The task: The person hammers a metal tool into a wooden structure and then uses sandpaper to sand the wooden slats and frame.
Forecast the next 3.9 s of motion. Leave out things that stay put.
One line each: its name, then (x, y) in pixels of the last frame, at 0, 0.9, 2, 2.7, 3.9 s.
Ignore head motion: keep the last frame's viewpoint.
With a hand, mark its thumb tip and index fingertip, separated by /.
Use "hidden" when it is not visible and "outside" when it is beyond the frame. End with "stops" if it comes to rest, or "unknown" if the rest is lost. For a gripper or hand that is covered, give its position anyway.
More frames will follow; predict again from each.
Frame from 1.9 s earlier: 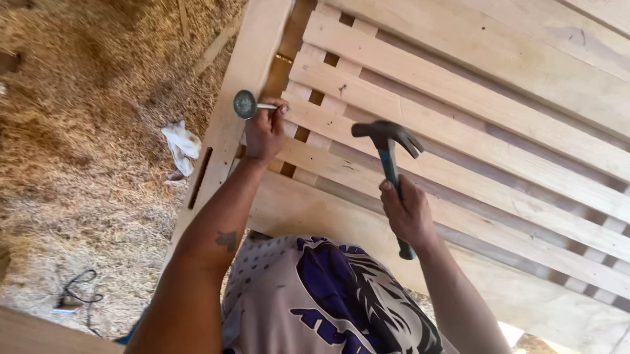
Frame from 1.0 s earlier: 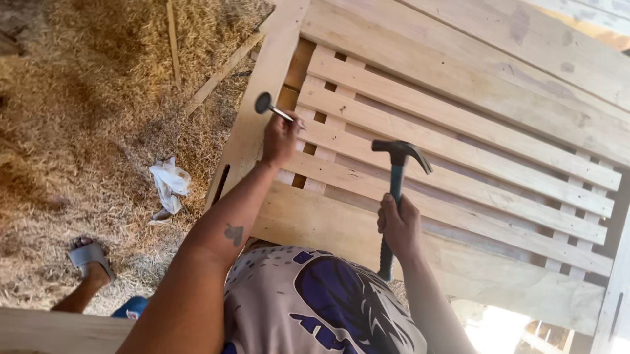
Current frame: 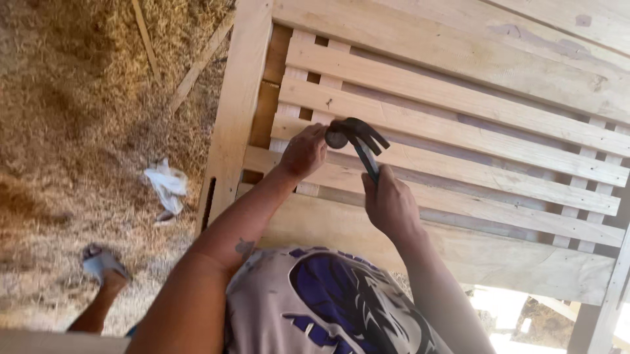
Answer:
claw hammer with teal and black handle: (368, 162) (430, 157) (434, 181) (383, 160) (375, 141)
metal punch with round flat head: (335, 138) (322, 86) (321, 97) (261, 79) (260, 56)
left hand: (325, 147)/(330, 135) (334, 100)/(333, 96) (330, 108)/(329, 102) (286, 85)/(283, 85) (290, 60)/(288, 57)
right hand: (364, 182)/(376, 185) (420, 175)/(412, 179) (404, 181)/(400, 183) (371, 163)/(373, 179) (363, 146)/(363, 159)

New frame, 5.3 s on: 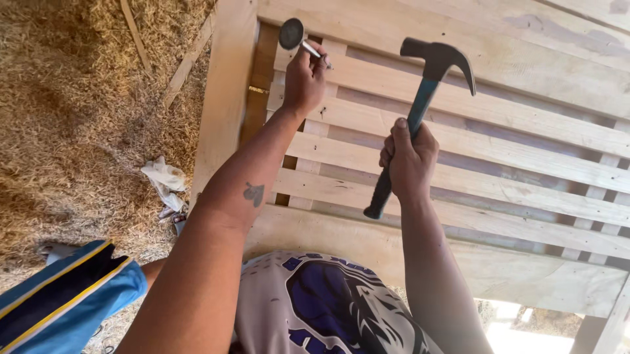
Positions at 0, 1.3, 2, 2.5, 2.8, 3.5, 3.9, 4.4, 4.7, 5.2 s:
claw hammer with teal and black handle: (415, 116) (383, 149) (343, 81) (375, 60) (306, 6) (348, 61) (328, 39) (311, 20) (429, 151) (448, 205)
metal punch with round flat head: (302, 42) outside outside outside outside hidden hidden outside outside outside
left hand: (325, 54)/(322, 51) outside outside outside outside outside outside outside outside outside
right hand: (402, 119)/(395, 135) (371, 150)/(373, 163) (331, 97)/(333, 111) (338, 63)/(321, 52) (300, 25)/(316, 41) (339, 68)/(339, 89) (318, 51)/(324, 72) (309, 25)/(316, 39) (414, 154)/(415, 164) (436, 199)/(430, 202)

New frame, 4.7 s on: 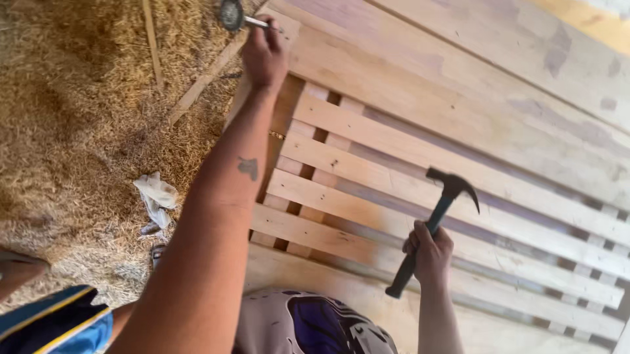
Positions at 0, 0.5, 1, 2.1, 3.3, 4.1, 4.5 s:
claw hammer with teal and black handle: (433, 221) (452, 273) (448, 275) (435, 288) outside outside outside
metal punch with round flat head: (245, 19) (395, 70) (485, 196) (153, 300) outside outside hidden
left hand: (269, 27)/(270, 22) (419, 80)/(417, 79) (477, 226)/(475, 232) (191, 285)/(196, 278) outside (268, 301)/(258, 269) outside/(342, 353)
right hand: (418, 222)/(418, 232) (433, 265)/(427, 266) (430, 263)/(424, 266) (425, 269)/(423, 269) outside outside outside

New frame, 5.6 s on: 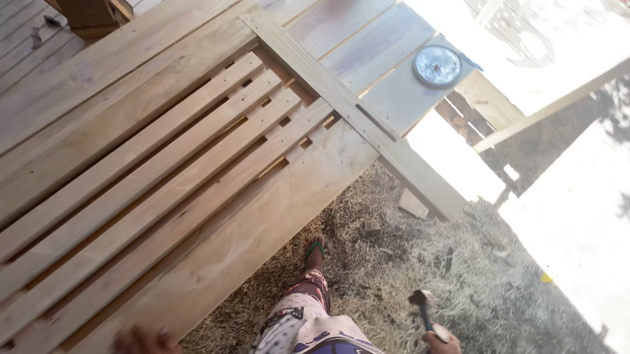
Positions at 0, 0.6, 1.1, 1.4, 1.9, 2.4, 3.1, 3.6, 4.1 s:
claw hammer with teal and black handle: (426, 317) (524, 158) (370, 56) (371, 48) (388, 61) stops
metal punch with round flat head: hidden (543, 179) (385, 59) (374, 63) (381, 68) stops
left hand: (181, 312)/(150, 305) (309, 196)/(287, 179) (307, 198)/(286, 186) (305, 194)/(284, 183) (303, 194)/(284, 187) (301, 195)/(284, 187) (302, 199)/(285, 190) (299, 205)/(284, 194) (296, 202)/(278, 193)
right hand: (420, 322)/(425, 318) (510, 174)/(516, 157) (376, 61)/(373, 45) (373, 66)/(368, 45) (362, 101)/(357, 91) (365, 149)/(347, 133) (392, 204)/(374, 197) (357, 201)/(337, 183) (353, 151)/(344, 126)

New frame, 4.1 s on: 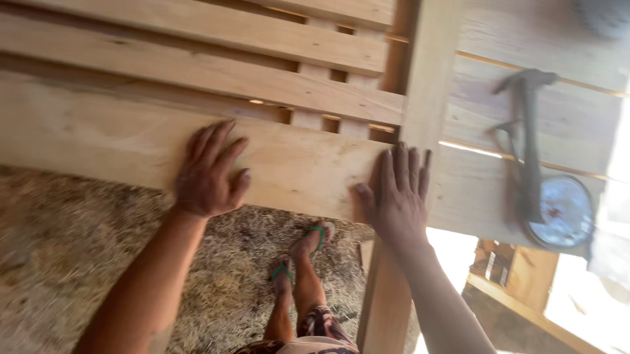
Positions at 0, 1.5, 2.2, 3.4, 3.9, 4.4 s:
left hand: (245, 168)/(241, 136) (339, 329)/(337, 322) outside outside unknown
right hand: (368, 188)/(393, 153) outside/(612, 323) outside unknown

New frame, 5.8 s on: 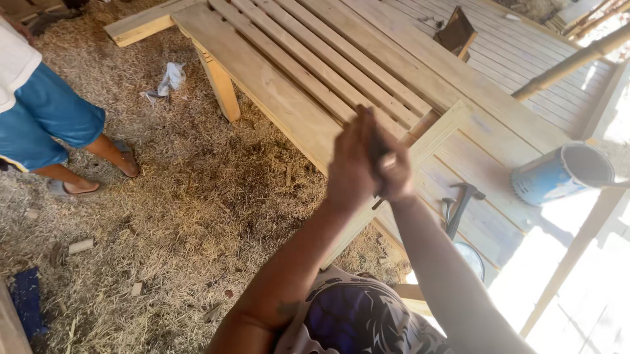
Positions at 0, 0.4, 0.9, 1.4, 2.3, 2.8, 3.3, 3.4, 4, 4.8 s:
thin gray rectangular sheet: (378, 146) (381, 130) (360, 135) (325, 171) (431, 193) (376, 158) (358, 161) (336, 161) (331, 147) (334, 146)
thin gray rectangular sheet: hidden (399, 185) (357, 157) (317, 131) (343, 167) (345, 157) (330, 157) (326, 157) (332, 160) (329, 156)
left hand: (376, 148)/(368, 119) (392, 200)/(400, 164) (355, 142)/(348, 117) (299, 131)/(318, 103) (341, 167)/(340, 168) (353, 189)/(344, 170) (346, 191)/(341, 168) (342, 193)/(342, 171) (352, 194)/(345, 172) (347, 187)/(342, 165)
right hand: (379, 161)/(362, 120) (426, 116)/(378, 86) (360, 147)/(339, 121) (330, 200)/(323, 169) (448, 189)/(442, 185) (388, 167)/(376, 152) (346, 170)/(340, 163) (342, 157)/(337, 152) (337, 148)/(326, 142) (346, 150)/(333, 147)

